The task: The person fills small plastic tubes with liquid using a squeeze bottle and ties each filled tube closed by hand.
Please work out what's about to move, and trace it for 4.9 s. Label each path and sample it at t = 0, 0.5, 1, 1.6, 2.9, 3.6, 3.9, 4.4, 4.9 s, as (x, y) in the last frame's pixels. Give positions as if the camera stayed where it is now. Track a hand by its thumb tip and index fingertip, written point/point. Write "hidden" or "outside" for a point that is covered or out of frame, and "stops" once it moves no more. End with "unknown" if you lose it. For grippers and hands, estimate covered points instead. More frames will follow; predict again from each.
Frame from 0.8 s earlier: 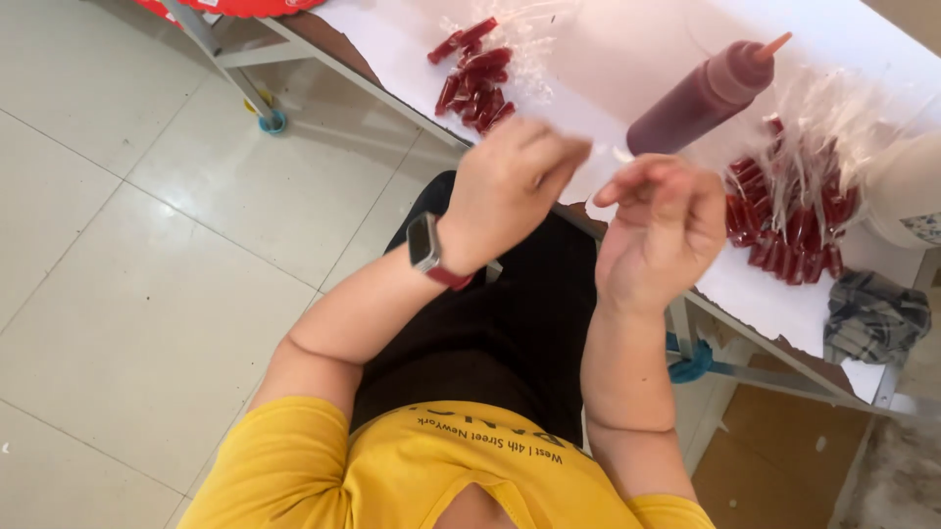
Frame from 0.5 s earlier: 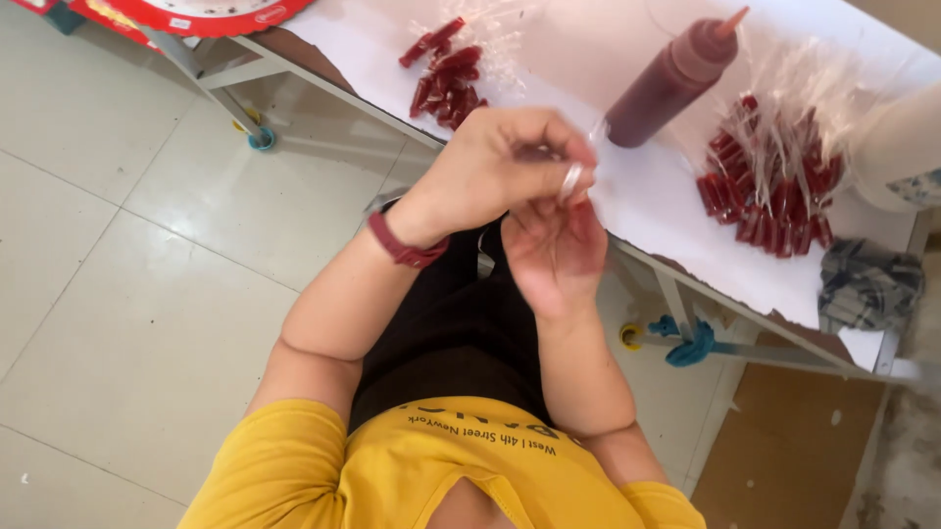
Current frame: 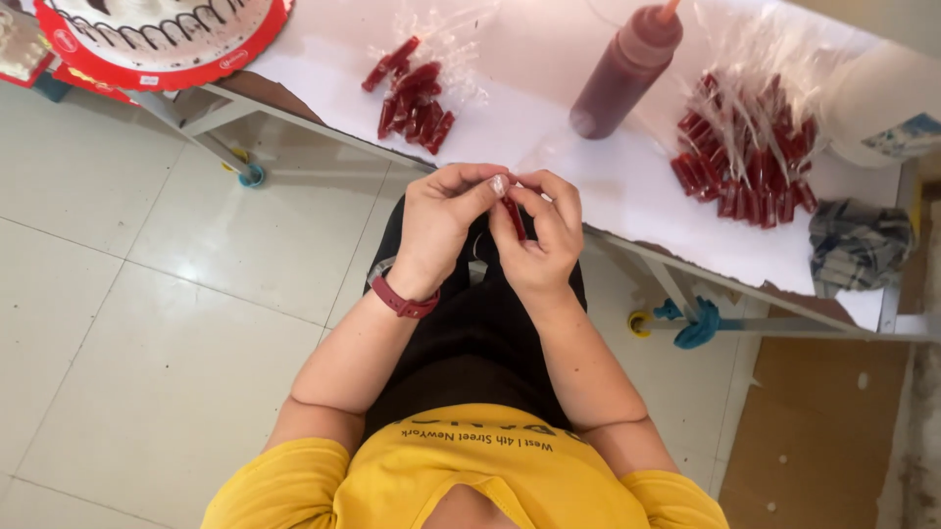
small plastic tube of red liquid: (513, 213) (491, 221) (507, 196) (488, 222) (579, 229) (834, 196) hidden hidden hidden
small plastic tube of red liquid: (440, 132) (440, 132) (440, 132) (440, 132) (440, 132) (440, 132) (440, 132) (440, 131) (440, 215)
left hand: (494, 185)/(499, 175) (491, 203)/(489, 174) (501, 203)/(495, 191) (491, 194)/(494, 195) (560, 241)/(566, 241) (513, 271)/(518, 259) (423, 218)/(428, 207) (375, 205)/(383, 192) (498, 211)/(507, 177)
right hand: (495, 201)/(508, 191) (509, 212)/(514, 207) (513, 215)/(512, 212) (508, 207)/(504, 207) (577, 242)/(581, 219) (824, 152)/(825, 157) (716, 128)/(729, 120) (490, 88)/(492, 90) (538, 145)/(537, 137)

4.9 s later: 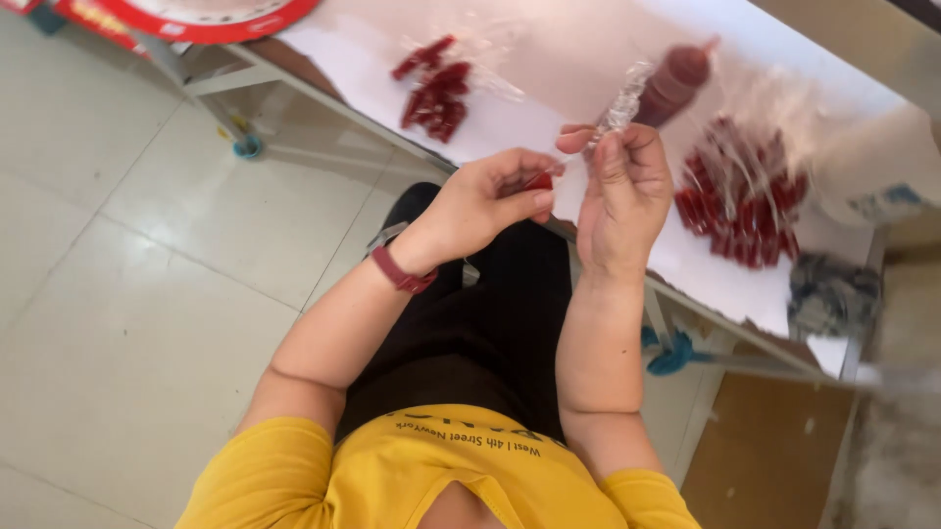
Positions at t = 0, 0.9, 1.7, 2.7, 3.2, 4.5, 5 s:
small plastic tube of red liquid: (545, 178) (687, 251) (537, 185) (568, 240) (551, 252) (621, 256) (602, 253)
left hand: (549, 200)/(562, 169) (636, 207)/(646, 222) (537, 171)/(552, 180) (553, 241)/(546, 234) (503, 274)/(508, 272) (523, 243)/(528, 245) (539, 249)/(554, 255)
right hand: (612, 141)/(609, 134) (698, 172)/(686, 176) (576, 190)/(537, 194) (578, 248)/(544, 255) (509, 295)/(505, 256) (636, 257)/(644, 248) (539, 262)/(561, 260)

